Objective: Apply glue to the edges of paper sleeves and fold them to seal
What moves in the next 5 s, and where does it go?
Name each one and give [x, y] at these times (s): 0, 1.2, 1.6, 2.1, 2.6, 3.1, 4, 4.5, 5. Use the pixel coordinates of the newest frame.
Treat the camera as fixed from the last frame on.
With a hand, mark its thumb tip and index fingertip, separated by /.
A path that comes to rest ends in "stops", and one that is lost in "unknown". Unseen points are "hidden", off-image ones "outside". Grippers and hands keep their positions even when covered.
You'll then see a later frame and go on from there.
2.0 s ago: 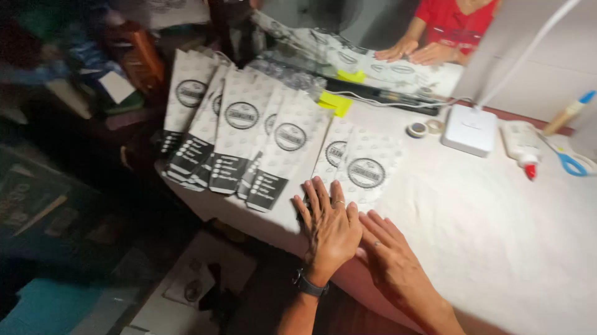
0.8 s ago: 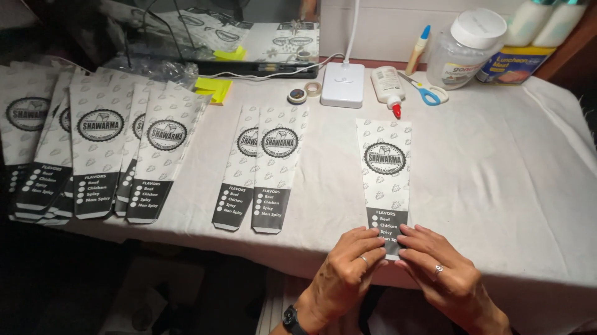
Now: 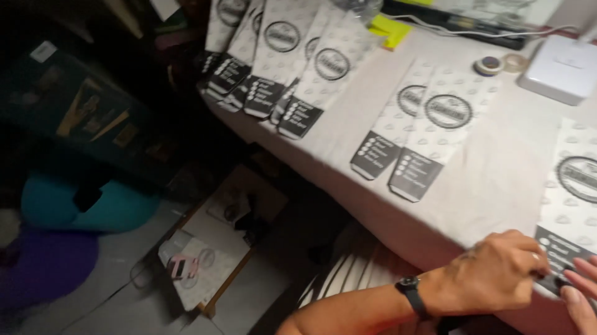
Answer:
white and black shawarma paper sleeve: [578, 205] outside outside outside outside outside outside stops
white and black shawarma paper sleeve: [437, 132] outside outside outside outside outside outside stops
white and black shawarma paper sleeve: [396, 121] [396, 121] [396, 121] [396, 121] [396, 121] [396, 121] [396, 121] [569, 207] outside
left hand: [523, 277]/[546, 272] [576, 295]/outside [553, 292]/[559, 280] [555, 282]/[555, 283] [531, 275]/[571, 270] outside [443, 164]/[463, 155] [553, 278]/[553, 239] [557, 293]/[577, 279]

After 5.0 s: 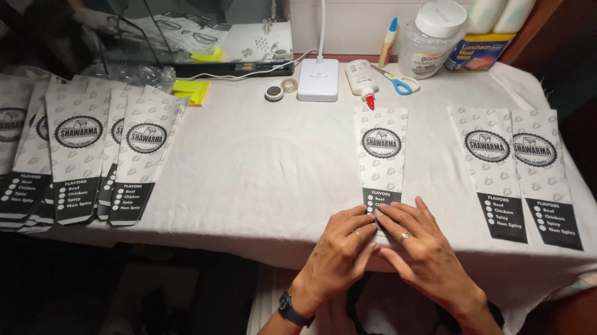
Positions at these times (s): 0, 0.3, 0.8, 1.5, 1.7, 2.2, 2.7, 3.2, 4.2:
white and black shawarma paper sleeve: [382, 170] [383, 172] [380, 174] [442, 168] [449, 171] stops
white and black shawarma paper sleeve: hidden hidden hidden hidden hidden hidden [259, 161] [350, 171] [382, 171]
left hand: [376, 241]/[379, 224] [382, 243]/[381, 235] [380, 235]/[382, 230] [443, 233]/[453, 219] [453, 237]/[464, 219] [298, 183]/[303, 164] [246, 212]/[245, 172] [330, 224]/[325, 173] [384, 235]/[382, 234]
right hand: [379, 249]/[376, 214] [392, 247]/[393, 233] [395, 239]/[397, 235] [501, 232]/[500, 219] [504, 234]/[503, 221] unknown

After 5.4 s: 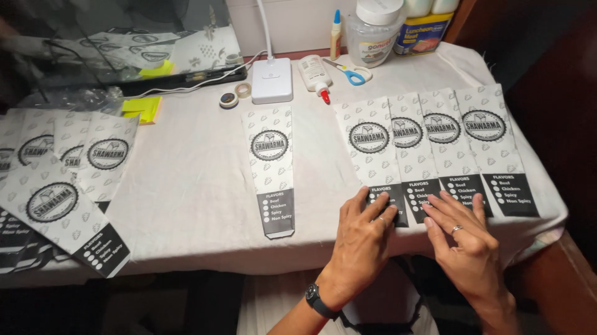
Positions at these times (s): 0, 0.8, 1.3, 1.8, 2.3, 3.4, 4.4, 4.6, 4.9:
white and black shawarma paper sleeve: [272, 170] [272, 170] [272, 170] [272, 170] [278, 171] [310, 170] [339, 168] stops
white and black shawarma paper sleeve: [70, 219] [70, 219] [70, 219] [70, 219] [70, 219] [70, 219] [70, 219] [70, 219] [191, 184]
left hand: [391, 223]/[394, 205] [387, 224]/[395, 205] [391, 224]/[397, 206] [394, 225]/[400, 203] [315, 239]/[298, 218] [308, 232]/[316, 224] [329, 229]/[332, 206] [177, 225]/[168, 208] [254, 226]/[217, 204]
right hand: [429, 218]/[423, 208] [466, 212]/[463, 195] [432, 220]/[427, 201] [433, 219]/[427, 203] [389, 231]/[382, 216] [338, 231]/[332, 230] [393, 219]/[392, 209] [396, 217]/[395, 210] [379, 222]/[377, 214]

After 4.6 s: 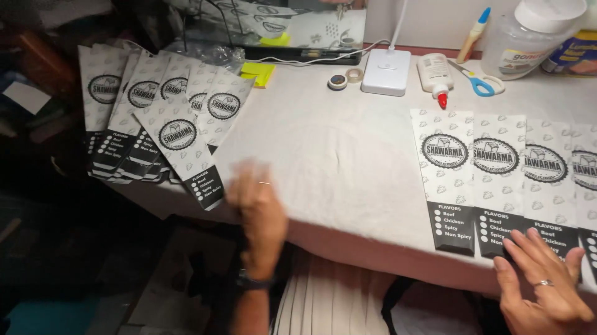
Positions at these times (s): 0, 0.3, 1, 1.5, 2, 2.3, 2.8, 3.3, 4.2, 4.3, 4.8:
white and black shawarma paper sleeve: [187, 154] [295, 153] [419, 169] [418, 172] stops
white and black shawarma paper sleeve: [215, 126] [215, 126] [215, 126] [215, 126] [215, 126] [215, 126] [263, 144] [371, 163] [380, 165] stops
white and black shawarma paper sleeve: hidden [192, 124] [192, 124] [192, 124] [192, 124] [192, 124] [225, 146] [254, 159] stops
left hand: [271, 186]/[267, 169] [339, 210]/[311, 178] [404, 249]/[404, 217] [404, 248]/[407, 238] [398, 233]/[406, 230] [311, 191]/[315, 177] [261, 176]/[249, 152] [373, 200]/[354, 167] [372, 227]/[373, 213] [372, 230]/[373, 214] [365, 235]/[367, 227]
right hand: [503, 252]/[506, 244] [484, 250]/[485, 241] [451, 257]/[454, 238] [420, 254]/[419, 243] [421, 242]/[420, 243] [421, 244]/[417, 238] [420, 249]/[413, 231] [434, 253]/[411, 236] [433, 252]/[412, 230] [433, 253]/[411, 230] [383, 240]/[380, 235]

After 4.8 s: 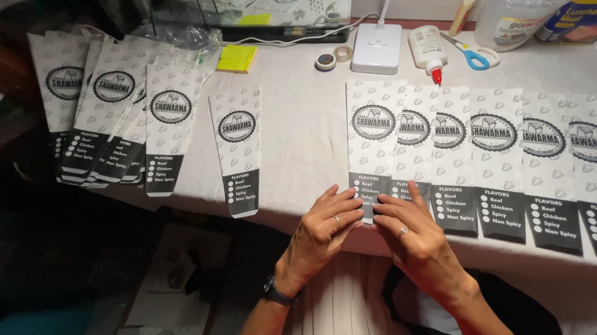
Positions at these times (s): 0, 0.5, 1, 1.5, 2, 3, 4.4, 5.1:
white and black shawarma paper sleeve: [238, 151] [238, 151] [261, 145] [335, 141] [334, 143] stops
white and black shawarma paper sleeve: [167, 131] [167, 131] [167, 131] [167, 131] [167, 131] [167, 131] [289, 140] [277, 143]
left hand: [360, 222]/[363, 213] [356, 209]/[361, 207] [257, 193]/[267, 158] [331, 192]/[342, 159] [326, 216]/[326, 206] [326, 205]/[321, 203] [296, 200]/[292, 176] [282, 207]/[281, 200]
right hand: [380, 226]/[376, 221] [378, 217]/[378, 218] [386, 219]/[368, 208] [390, 218]/[369, 205] [357, 222]/[348, 209] [340, 209]/[340, 210] [347, 211]/[330, 202] [294, 210]/[292, 208]

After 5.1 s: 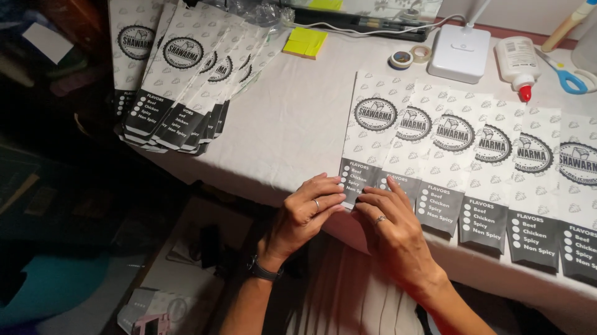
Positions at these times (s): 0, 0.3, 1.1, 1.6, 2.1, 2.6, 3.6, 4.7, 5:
small bunch of shawarma paper sleeves: [171, 74] [171, 74] [168, 75] [197, 88] [218, 88] [261, 94] [314, 127] [336, 116] [346, 107]
white and black shawarma paper sleeve: hidden hidden hidden hidden hidden [192, 84] [192, 84] [195, 69] [188, 74]
left hand: [342, 205]/[345, 198] [346, 195]/[343, 197] [225, 115]/[186, 96] [221, 109]/[177, 86] [218, 114]/[189, 76] [253, 112]/[244, 108] [306, 137]/[296, 133] [195, 71]/[168, 47] [295, 127]/[274, 112]
right hand: [360, 211]/[358, 208] [368, 202]/[364, 207] [374, 202]/[364, 202] [370, 200]/[361, 204] [372, 202]/[359, 201] [373, 205]/[350, 195] [320, 145]/[355, 103] [354, 139]/[383, 109] [362, 135]/[387, 105]

